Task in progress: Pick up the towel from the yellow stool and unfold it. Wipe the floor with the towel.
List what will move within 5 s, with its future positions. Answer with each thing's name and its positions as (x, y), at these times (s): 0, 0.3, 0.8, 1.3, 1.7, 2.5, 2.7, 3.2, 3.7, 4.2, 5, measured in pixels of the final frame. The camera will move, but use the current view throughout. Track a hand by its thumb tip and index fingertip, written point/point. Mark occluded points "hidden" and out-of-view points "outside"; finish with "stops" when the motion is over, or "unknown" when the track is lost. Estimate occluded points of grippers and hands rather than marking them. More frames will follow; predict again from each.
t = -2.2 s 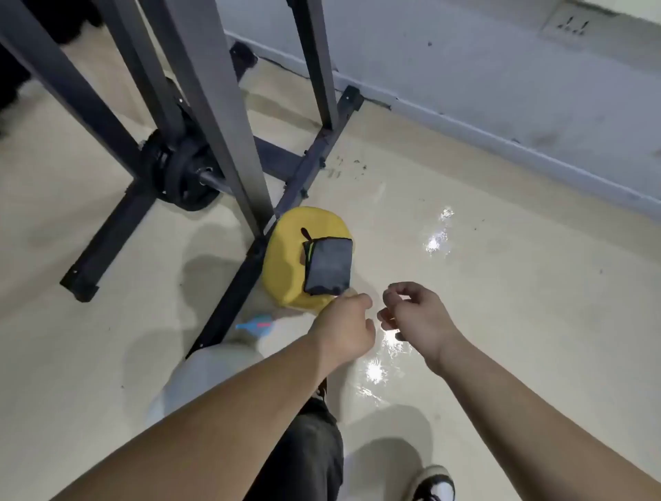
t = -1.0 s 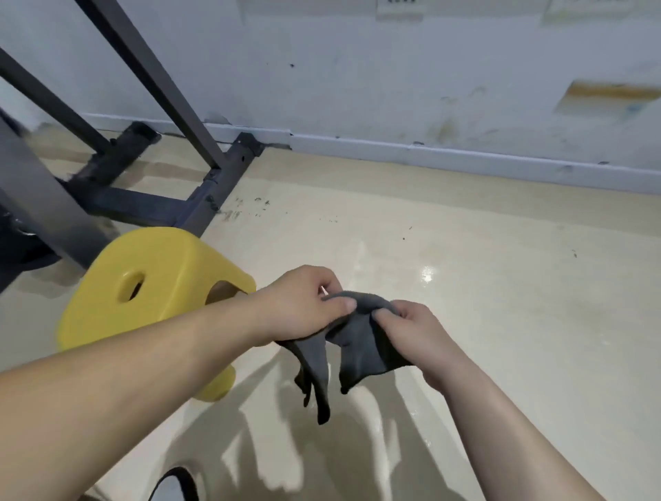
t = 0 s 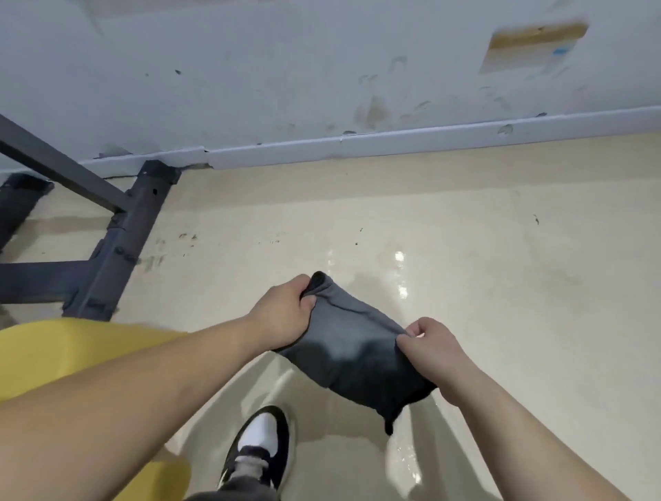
dark gray towel with black trim: (356, 346) (337, 304) (333, 266) (334, 234) (302, 259) (309, 211) (308, 211) (283, 245) (333, 265) (370, 261) (321, 227)
left hand: (310, 294)/(306, 302) (319, 261)/(320, 260) (282, 268)/(284, 243) (278, 271)/(268, 226) (276, 271)/(267, 225) (259, 274)/(257, 223) (259, 273)/(257, 223) (258, 273)/(255, 221) (258, 276)/(265, 222) (294, 275)/(298, 224) (296, 272)/(299, 224)
right hand: (407, 342)/(408, 342) (381, 302)/(383, 309) (327, 270)/(329, 249) (323, 229)/(337, 214) (283, 284)/(289, 266) (298, 211)/(307, 196) (298, 212)/(311, 199) (286, 266)/(280, 251) (329, 267)/(345, 249) (363, 270)/(373, 246) (316, 242)/(314, 220)

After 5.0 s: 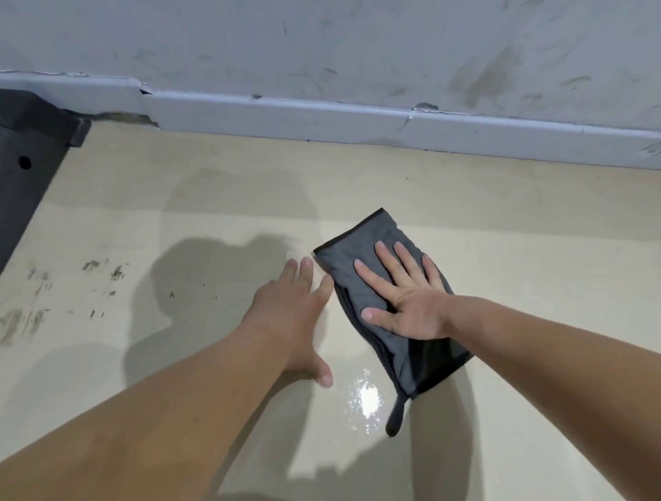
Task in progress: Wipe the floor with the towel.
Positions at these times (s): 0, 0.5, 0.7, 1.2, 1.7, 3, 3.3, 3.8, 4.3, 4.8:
dark gray towel with black trim: (393, 300) (415, 232) (465, 288) (378, 486) (471, 366) (518, 314) (615, 352) (591, 246) (597, 283) outside
left hand: (332, 378)/(332, 269) (328, 374)/(330, 266) (327, 377)/(329, 267) (287, 416)/(307, 353) (379, 387)/(370, 274) (477, 402)/(449, 329) (549, 382)/(523, 338) (548, 362)/(497, 276) (545, 361)/(492, 276) (651, 360)/(641, 322)
right hand: (364, 311)/(358, 263) (382, 227)/(395, 195) (433, 273)/(453, 244) (339, 498)/(342, 430) (436, 366)/(444, 314) (504, 340)/(478, 290) (599, 373)/(570, 321) (560, 240)/(557, 207) (572, 291)/(559, 249) outside

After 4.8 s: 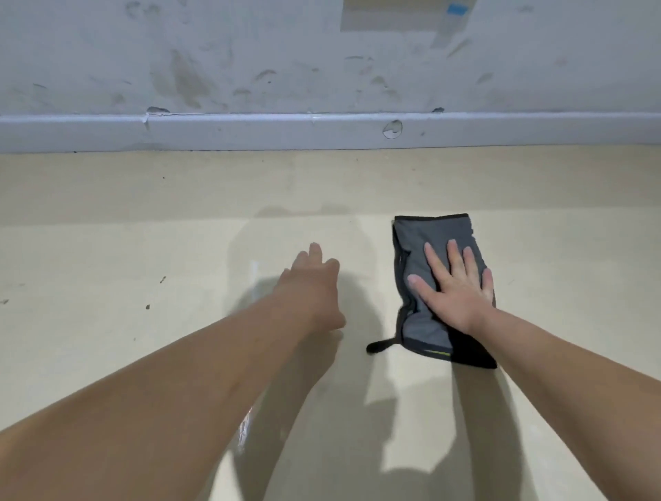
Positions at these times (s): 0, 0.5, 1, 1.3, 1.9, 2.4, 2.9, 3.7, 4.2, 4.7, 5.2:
dark gray towel with black trim: (442, 289) (390, 378) (412, 243) (434, 216) (438, 344) (494, 287) (492, 272) (499, 347) (497, 351) (594, 324) outside
left hand: (336, 322)/(327, 287) (317, 340)/(323, 298) (349, 311)/(315, 231) (347, 311)/(318, 231) (366, 313)/(372, 266) (436, 338)/(408, 284) (429, 365)/(411, 269) (435, 328)/(436, 314) (457, 337)/(462, 325) (544, 319)/(538, 298) (559, 327)/(560, 307)
right hand: (412, 278)/(426, 247) (354, 391)/(350, 341) (385, 240)/(390, 207) (409, 211)/(419, 186) (414, 343)/(425, 305) (468, 272)/(483, 244) (460, 260)/(476, 233) (556, 372)/(552, 350) (484, 369)/(501, 318) (586, 325)/(606, 291) (631, 336)/(638, 304)

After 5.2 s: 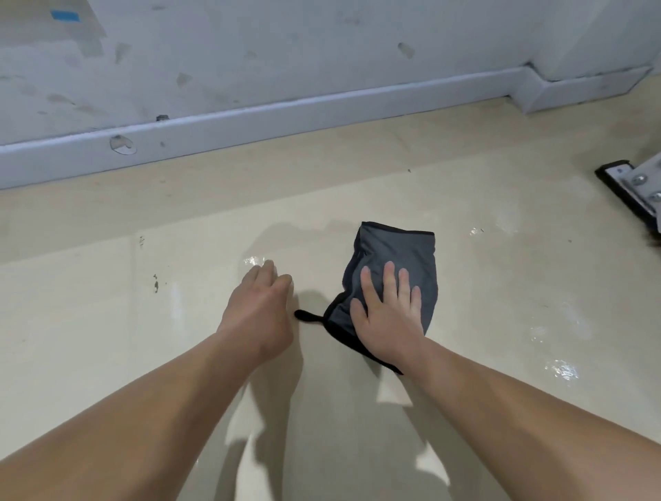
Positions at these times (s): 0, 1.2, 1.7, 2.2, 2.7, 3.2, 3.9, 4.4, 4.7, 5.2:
dark gray towel with black trim: (386, 291) (344, 205) (430, 276) (467, 235) (468, 189) (532, 264) (545, 256) (530, 218) (608, 284) (553, 392)
left hand: (275, 312)/(286, 291) (287, 299)/(266, 255) (376, 292)/(365, 242) (423, 278)/(393, 220) (413, 278)/(391, 216) (446, 277)/(471, 239) (465, 289)/(425, 226) (455, 288)/(419, 225) (450, 284)/(455, 230) (509, 386)/(536, 345)
right hand: (357, 300)/(368, 267) (318, 213)/(320, 190) (409, 294)/(408, 264) (440, 236)/(446, 213) (440, 188)/(447, 173) (510, 264)/(515, 240) (505, 251)/(523, 236) (507, 215)/(517, 201) (579, 277)/(601, 267) (509, 399)/(516, 376)

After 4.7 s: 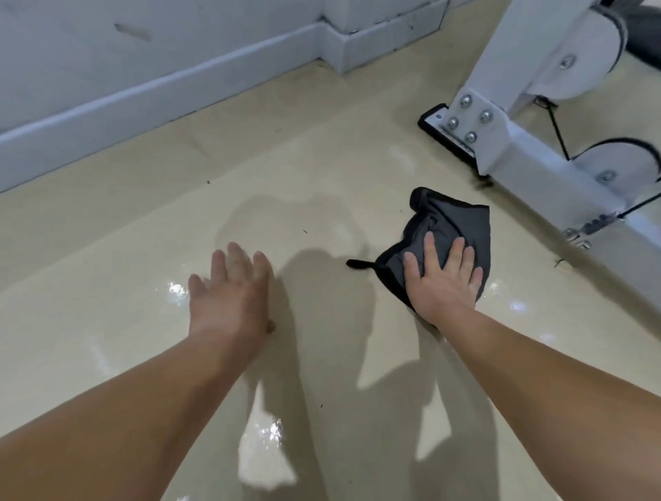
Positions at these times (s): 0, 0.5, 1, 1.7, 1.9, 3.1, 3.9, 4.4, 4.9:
dark gray towel with black trim: (439, 253) (396, 411) (369, 427) outside outside outside hidden hidden hidden
left hand: (271, 318)/(257, 252) (334, 439)/(359, 373) (412, 464)/(398, 390) outside/(145, 497) outside/(108, 474) outside unknown
right hand: (410, 256)/(432, 235) (347, 446)/(362, 401) (435, 363)/(428, 343) (157, 404)/(162, 399) (98, 439)/(103, 416) outside outside unknown

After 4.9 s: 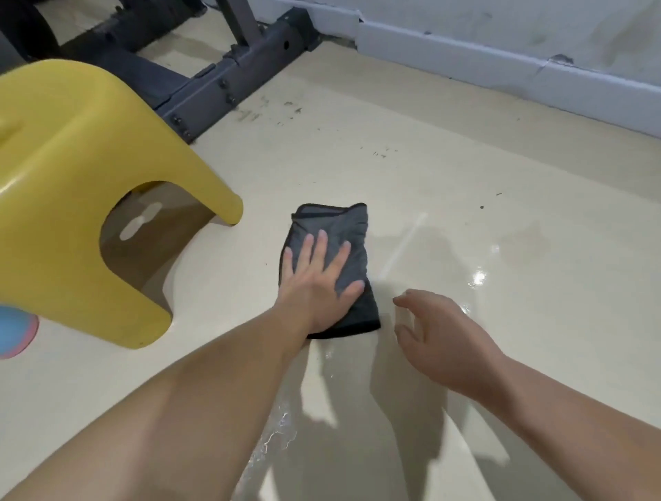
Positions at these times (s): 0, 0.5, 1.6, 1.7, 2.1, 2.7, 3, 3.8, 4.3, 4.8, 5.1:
dark gray towel with black trim: (328, 271) (273, 351) outside outside outside outside outside hidden hidden hidden hidden
left hand: (358, 281)/(344, 241) (312, 359)/(281, 318) outside outside outside outside outside outside unknown
right hand: (403, 320)/(395, 292) (384, 320)/(386, 325) outside outside outside outside outside outside unknown

